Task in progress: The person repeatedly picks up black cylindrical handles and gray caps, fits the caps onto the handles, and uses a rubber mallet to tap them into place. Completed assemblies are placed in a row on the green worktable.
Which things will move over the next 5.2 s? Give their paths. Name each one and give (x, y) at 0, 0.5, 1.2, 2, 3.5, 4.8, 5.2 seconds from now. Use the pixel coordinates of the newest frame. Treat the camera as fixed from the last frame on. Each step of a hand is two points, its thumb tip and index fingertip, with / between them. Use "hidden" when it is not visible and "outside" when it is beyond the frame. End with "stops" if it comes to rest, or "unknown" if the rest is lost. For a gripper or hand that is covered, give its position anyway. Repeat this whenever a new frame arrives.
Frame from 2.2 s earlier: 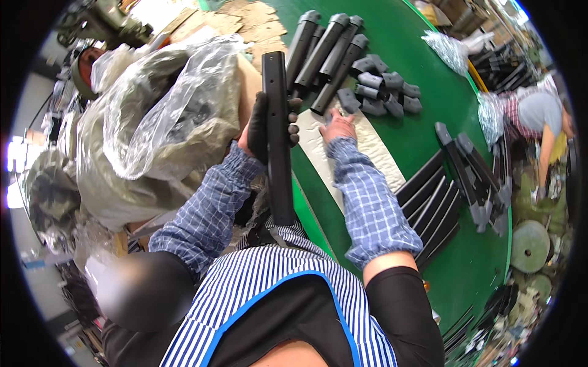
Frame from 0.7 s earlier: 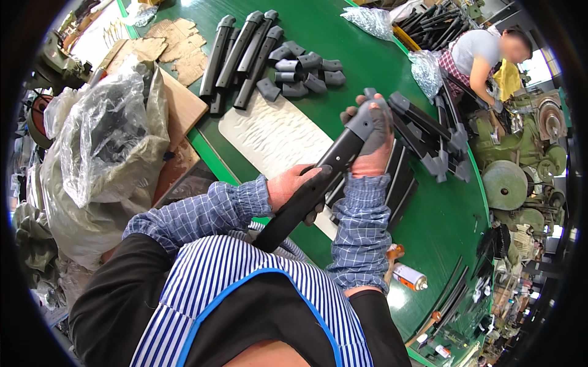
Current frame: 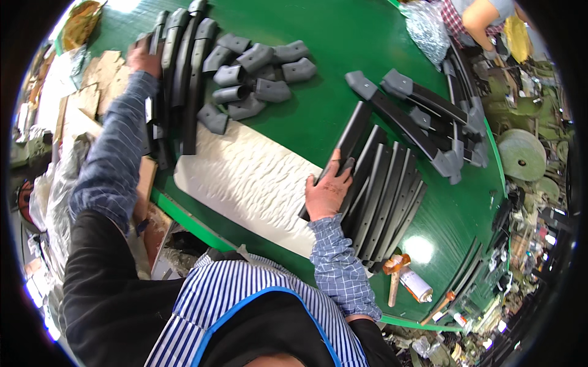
black handle 1: (153, 57) (152, 70) stops
black handle 2: (342, 151) (229, 225) (207, 178) (303, 275) (277, 254) (177, 66) (177, 66)
black handle 3: hidden hidden hidden hidden hidden (201, 215) (194, 200)
gray cap 2: hidden hidden (330, 184) (392, 117) (352, 110) (181, 12) (181, 12)
left hand: (163, 40)/(149, 35) (242, 232)/(243, 191) (162, 131)/(205, 120) (308, 285)/(326, 248) (273, 244)/(287, 233) (184, 174)/(207, 170) (167, 143)/(205, 133)
right hand: (313, 176)/(340, 151) (285, 198)/(291, 183) (316, 207)/(319, 184) (432, 210)/(428, 191) (317, 206)/(318, 171) (264, 136)/(263, 125) (294, 149)/(295, 133)

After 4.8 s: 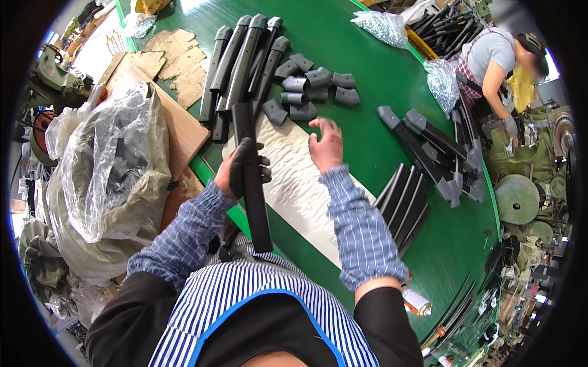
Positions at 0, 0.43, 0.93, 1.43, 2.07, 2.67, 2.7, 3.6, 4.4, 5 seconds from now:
black handle 3: (252, 177) (260, 156) (317, 239) (342, 263) (316, 265) (256, 126) (251, 115) (288, 87) (279, 114) (279, 114)
black handle 4: hidden hidden hidden hidden hidden hidden hidden hidden (361, 231) (272, 141)
gray cap 3: hidden (332, 150) (395, 165) (428, 168) (393, 177) (274, 45) (268, 36) (309, 53) (310, 61) (310, 61)
left hand: (246, 140)/(262, 147) (244, 109)/(277, 113) (329, 182)/(351, 194) (358, 215)/(367, 219) (339, 226)/(348, 228) (282, 111)/(258, 86) (270, 90)/(245, 68) (289, 84)/(290, 67) (322, 227)/(350, 191) (261, 114)/(291, 123)
right hand: (313, 136)/(314, 127) (333, 151)/(336, 140) (406, 179)/(406, 158) (457, 175)/(462, 167) (406, 165)/(409, 156) (306, 107)/(318, 93) (289, 101)/(307, 82) (330, 179)/(339, 158) (332, 225)/(331, 207) (311, 181)/(306, 163)

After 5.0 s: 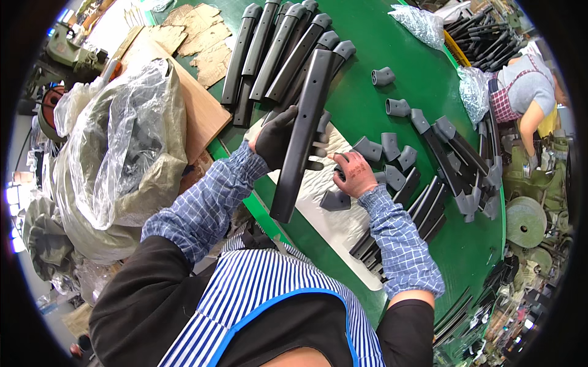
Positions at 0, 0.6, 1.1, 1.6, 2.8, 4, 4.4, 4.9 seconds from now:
black handle 4: (301, 136) (332, 199) (338, 247) (325, 233) (310, 67) stops
black handle 5: hidden hidden hidden hidden (284, 168) (330, 226) (344, 240) (330, 240)
gray cap 4: (341, 169) (408, 164) (422, 147) (395, 144) (331, 20) stops
gray cap 5: (322, 122) (322, 122) (322, 122) (322, 122) (322, 122) (428, 154) (432, 186) (408, 190)
left hand: (292, 105)/(324, 118) (341, 169)/(362, 179) (351, 224)/(359, 238) (335, 208)/(340, 222) (282, 138)/(299, 146) (348, 222)/(352, 199) (350, 245)/(352, 223) (343, 237)/(348, 223)
right hand: (334, 178)/(331, 158) (429, 165)/(431, 155) (443, 155)/(456, 138) (412, 151)/(419, 138) (342, 168)/(345, 147) (461, 147)/(451, 134) (435, 182)/(430, 156) (409, 185)/(406, 165)

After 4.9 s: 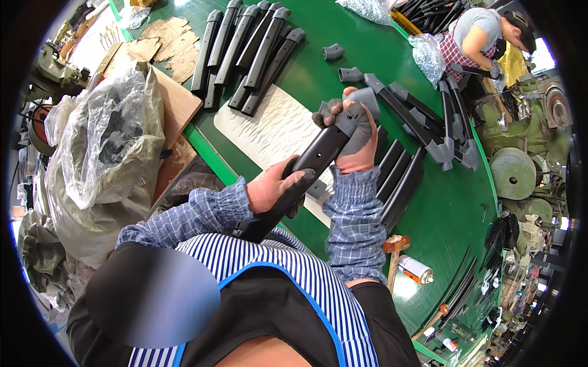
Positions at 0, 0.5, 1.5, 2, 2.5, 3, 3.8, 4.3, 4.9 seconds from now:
black handle 5: (296, 182) (283, 94) (284, 84) stops
black handle 6: hidden hidden (367, 161) (348, 156) (333, 156) (327, 170) (314, 188) (305, 166) (278, 57)
gray cap 5: (354, 112) (310, 44) stops
gray cap 6: (350, 74) (350, 74) (400, 245) (420, 187) (424, 120) (414, 101) (382, 121) (360, 106) (300, 24)
gray cap 7: (333, 51) (333, 51) (333, 51) (333, 51) (333, 51) (333, 51) (333, 51) (333, 51) (325, 63)
left hand: (306, 172)/(312, 166) (293, 82)/(283, 69) (372, 172)/(357, 156) (346, 128)/(367, 145) (348, 144)/(350, 152) (338, 133)/(357, 165) (329, 160)/(332, 188) (314, 142)/(323, 158) (279, 56)/(275, 43)
right hand: (352, 105)/(347, 93) (341, 93)/(343, 81) (409, 254)/(414, 244) (441, 190)/(437, 180) (444, 114)/(445, 105) (435, 97)/(444, 94) (390, 104)/(393, 93) (367, 86)/(369, 78) (325, 69)/(332, 62)

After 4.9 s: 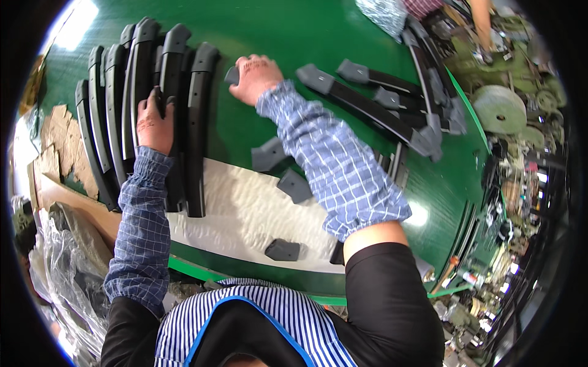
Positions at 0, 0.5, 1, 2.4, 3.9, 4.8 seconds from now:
black handle 6: (169, 106) (168, 122) stops
black handle 7: hidden (352, 204) (385, 227) (334, 310) (219, 132) (224, 115)
black handle 8: hidden (361, 184) (361, 184) (361, 184) (361, 184) (203, 202)
gray cap 7: (235, 75) (380, 261) (378, 261) (436, 224) (217, 36) (233, 32)
left hand: (169, 103)/(157, 86) (356, 203)/(342, 181) (366, 240)/(374, 218) (353, 287)/(369, 257) (214, 99)/(204, 93) (163, 232)/(201, 218)
right hand: (238, 85)/(245, 67) (401, 262)/(388, 240) (391, 256)/(380, 243) (464, 249)/(482, 235) (364, 195)/(378, 183) (286, 255)/(285, 234)

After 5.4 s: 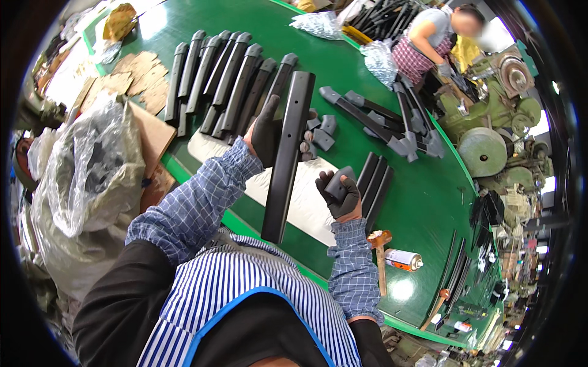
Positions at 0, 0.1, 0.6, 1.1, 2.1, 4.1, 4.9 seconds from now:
black handle 8: (288, 158) (296, 159) (306, 196) (294, 210) (262, 89) (269, 90) (269, 90)
black handle 9: (366, 174) (366, 174) hidden hidden (354, 182) (298, 186) (286, 198)
gray cap 8: (340, 183) (353, 169) (376, 132) (357, 140) (289, 49) stops
gray cap 9: (306, 148) (306, 148) (306, 148) (306, 148) (306, 148) (375, 126) (336, 139)
left hand: (275, 93)/(315, 115) (293, 95)/(329, 122) (335, 166)/(342, 174) (316, 177)/(324, 189) (273, 85)/(274, 76) (312, 164)/(323, 175) (299, 182)/(305, 192)
right hand: (343, 178)/(337, 170) (357, 170)/(354, 154) (390, 117)/(398, 110) (365, 126)/(371, 116) (343, 194)/(366, 182) (387, 116)/(397, 109) (344, 129)/(350, 117)

